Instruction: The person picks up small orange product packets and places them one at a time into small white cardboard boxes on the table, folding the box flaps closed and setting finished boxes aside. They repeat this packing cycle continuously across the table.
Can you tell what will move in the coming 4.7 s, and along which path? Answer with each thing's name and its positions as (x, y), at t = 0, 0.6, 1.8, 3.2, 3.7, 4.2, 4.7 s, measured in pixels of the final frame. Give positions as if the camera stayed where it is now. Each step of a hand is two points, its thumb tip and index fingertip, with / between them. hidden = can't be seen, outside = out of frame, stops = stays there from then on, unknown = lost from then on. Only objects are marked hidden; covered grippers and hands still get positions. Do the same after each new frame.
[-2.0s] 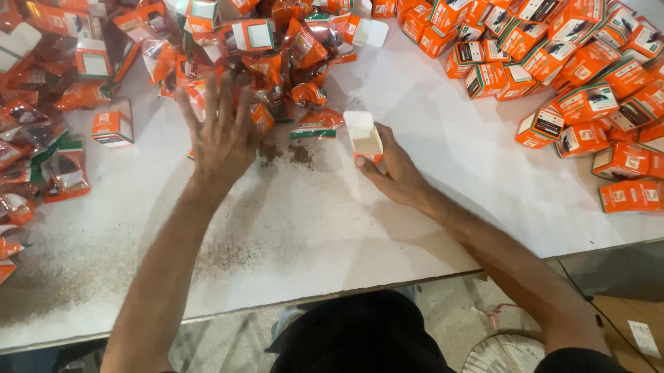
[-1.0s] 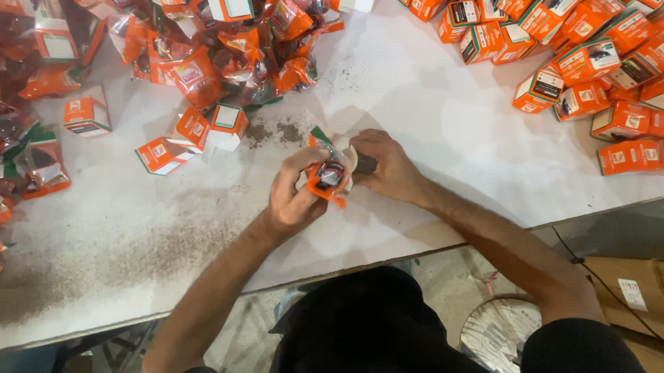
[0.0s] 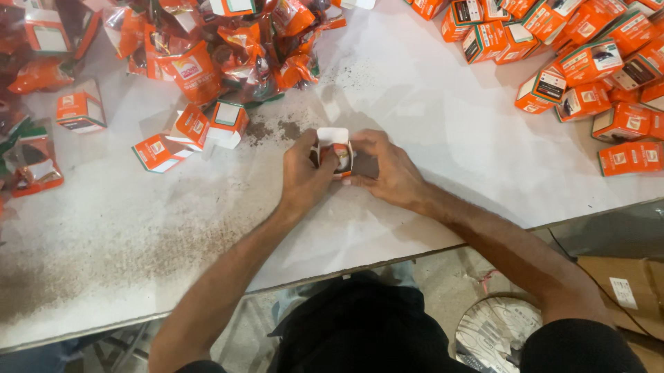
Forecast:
small orange and white box: (334, 157) (337, 159) (444, 35) stops
small orange and white box: (226, 123) (226, 123) (272, 132) (340, 143) stops
orange plastic product packet: (297, 70) (297, 70) (297, 70) (335, 144) (334, 142) (333, 145) hidden
left hand: (334, 150)/(330, 147) (334, 154)/(333, 142) (286, 136)/(261, 111) (341, 154)/(341, 145) (337, 139)/(337, 128) (335, 143)/(324, 140) (336, 147)/(338, 139)
right hand: (346, 181)/(356, 132) (349, 179)/(338, 152) (342, 164)/(353, 108) (346, 178)/(348, 135) (343, 175)/(346, 134) (346, 173)/(349, 136) (348, 172)/(348, 151)

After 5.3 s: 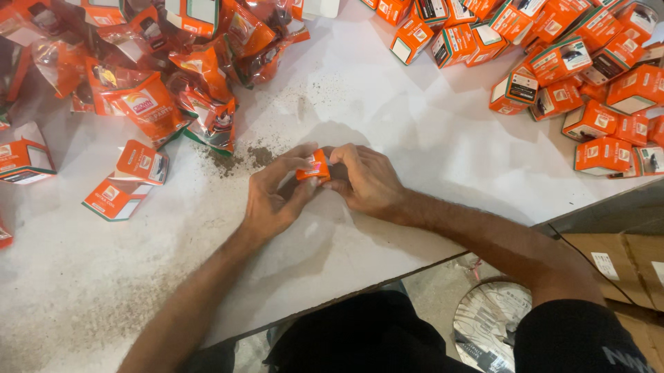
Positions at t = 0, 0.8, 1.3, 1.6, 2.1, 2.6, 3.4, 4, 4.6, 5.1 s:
small orange and white box: (313, 166) (318, 166) (361, 68) (373, 13) stops
small orange and white box: (141, 163) (141, 163) (141, 163) (295, 169) (328, 168) (323, 167) (308, 165) (312, 169) (362, 98) (418, 33)
small orange and white box: (114, 198) (114, 198) (114, 198) (114, 198) (114, 198) (114, 198) (114, 198) (114, 198) (114, 198) (324, 185)
orange plastic product packet: (210, 120) (210, 120) (210, 120) (210, 120) (243, 139) (315, 168) (305, 166) hidden hidden hidden
left hand: (312, 182)/(311, 166) (323, 189)/(319, 173) (142, 177)/(118, 169) (325, 188)/(304, 165) (254, 144)/(244, 128) (325, 184)/(319, 166) (296, 167)/(304, 161) (310, 186)/(309, 167) (197, 185)/(159, 146) (313, 212)/(299, 155)
right hand: (326, 186)/(336, 158) (328, 186)/(324, 174) (348, 132)/(347, 96) (317, 203)/(301, 146) (324, 190)/(316, 149) (328, 188)/(316, 150) (328, 187)/(310, 154) (327, 185)/(324, 150) (347, 141)/(355, 103) (310, 211)/(298, 171)

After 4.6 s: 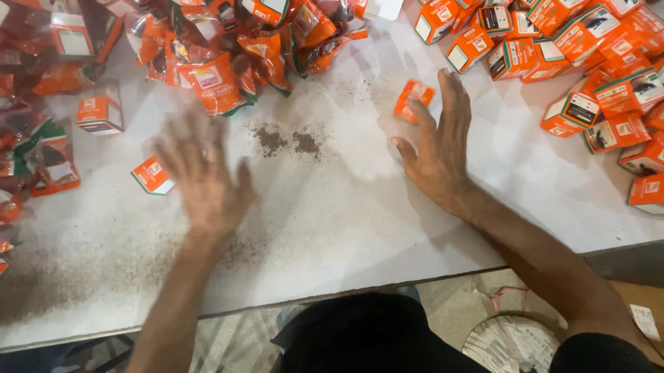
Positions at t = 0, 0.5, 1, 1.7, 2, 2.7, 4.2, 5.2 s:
small orange and white box: (414, 100) (484, 43) stops
small orange and white box: (155, 175) (366, 171) (354, 179) (352, 171) (354, 168) (350, 160) (342, 158) (349, 170)
orange plastic product packet: (214, 84) (214, 84) (210, 81) (320, 176) (347, 164) (343, 152) (341, 159) hidden
left hand: (243, 163)/(218, 120) (346, 205)/(343, 147) (232, 124)/(216, 85) (321, 180)/(315, 171) (334, 179)/(347, 153) (354, 169)/(353, 150) (339, 156)/(338, 143) (346, 179)/(344, 171)
right hand: (391, 142)/(407, 104) (343, 205)/(337, 165) (335, 198)/(331, 162) (349, 182)/(343, 148) (356, 178)/(346, 146) (351, 180)/(347, 138) (355, 177)/(346, 145) (351, 181)/(363, 151)

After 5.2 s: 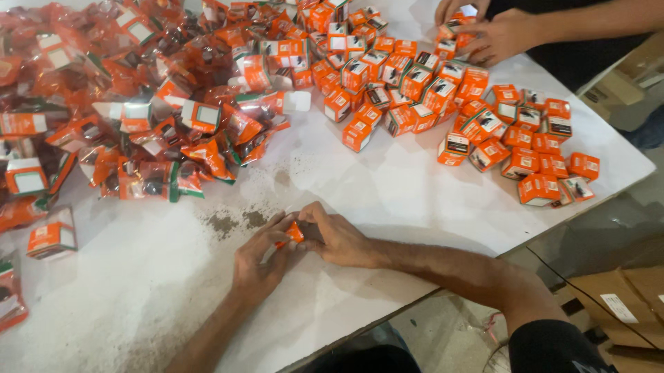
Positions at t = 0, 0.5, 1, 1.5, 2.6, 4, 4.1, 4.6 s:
small orange and white box: (292, 234) (294, 237) (317, 131) stops
small orange and white box: (201, 116) (201, 116) (201, 115) (307, 195) (296, 213) (292, 219) (291, 218) (301, 222)
orange plastic product packet: hidden (255, 146) (255, 146) (254, 143) (297, 220) (294, 222) (291, 221) hidden
left hand: (294, 244)/(290, 237) (303, 257)/(296, 244) (199, 96)/(166, 77) (265, 162)/(267, 134) (305, 226)/(299, 214) (289, 223)/(296, 214) (280, 216)/(292, 217) (306, 240)/(304, 215)
right hand: (302, 245)/(306, 215) (309, 249)/(299, 218) (315, 210)/(317, 166) (310, 216)/(315, 178) (309, 241)/(301, 205) (315, 235)/(297, 210) (312, 236)/(296, 212) (316, 231)/(317, 205)

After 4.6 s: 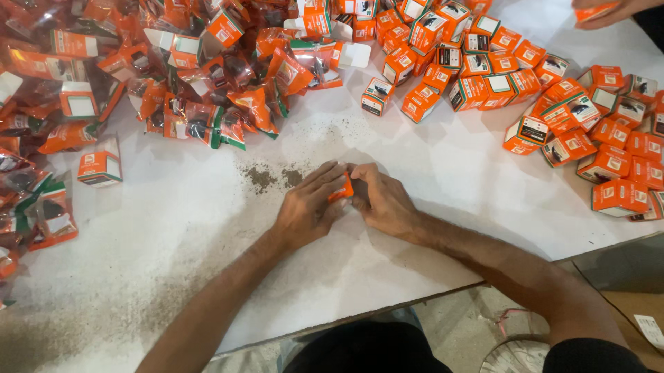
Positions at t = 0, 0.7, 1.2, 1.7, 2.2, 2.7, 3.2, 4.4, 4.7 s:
small orange and white box: (340, 186) (344, 171) (405, 116) stops
small orange and white box: (334, 55) (334, 55) (347, 52) (366, 152) (345, 175) (338, 178) (332, 178) (343, 181) (338, 174)
orange plastic product packet: (315, 62) (315, 62) (324, 75) (332, 87) (302, 148) (336, 180) (333, 181) hidden hidden
left hand: (341, 206)/(344, 181) (326, 191)/(334, 174) (345, 42)/(345, 18) (340, 105)/(331, 80) (308, 160)/(301, 143) (336, 194)/(341, 176) (332, 174)/(333, 169) (335, 200)/(338, 187) (331, 191)/(331, 178)
right hand: (352, 198)/(358, 171) (350, 184)/(345, 144) (361, 178)/(365, 135) (355, 172)/(370, 138) (344, 201)/(348, 164) (342, 205)/(342, 170) (342, 201)/(349, 163) (345, 197)/(354, 167) (338, 193)/(337, 149)

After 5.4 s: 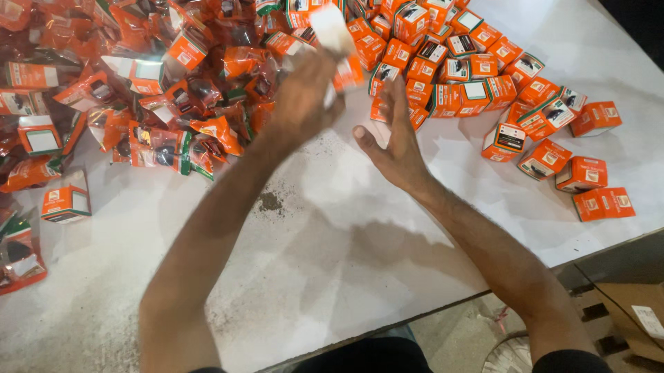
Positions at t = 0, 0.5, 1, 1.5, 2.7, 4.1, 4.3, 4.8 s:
small orange and white box: (342, 60) (328, 163) (319, 186) (312, 186) (318, 186) (361, 129) (363, 124) (363, 124)
small orange and white box: (288, 47) (288, 47) (288, 47) (288, 47) (288, 47) (314, 36) (348, 148) (321, 181)
orange plastic product packet: (283, 120) (287, 120) (301, 212) (311, 188) hidden hidden hidden hidden
orange plastic product packet: (218, 133) (218, 133) (218, 133) (218, 133) (218, 133) (218, 133) (218, 133) (250, 167)
left hand: (344, 93)/(347, 53) (275, 137)/(281, 119) (308, 210)/(289, 211) (315, 197)/(315, 185) (308, 189)/(315, 172) (313, 32)/(309, 23) (339, 144)/(334, 141) (251, 173)/(256, 152)
right hand: (354, 137)/(395, 82) (331, 186)/(332, 152) (321, 209)/(323, 173) (322, 212)/(320, 177) (319, 204)/(325, 176) (339, 165)/(368, 111) (340, 170)/(357, 123) (325, 201)/(321, 169)

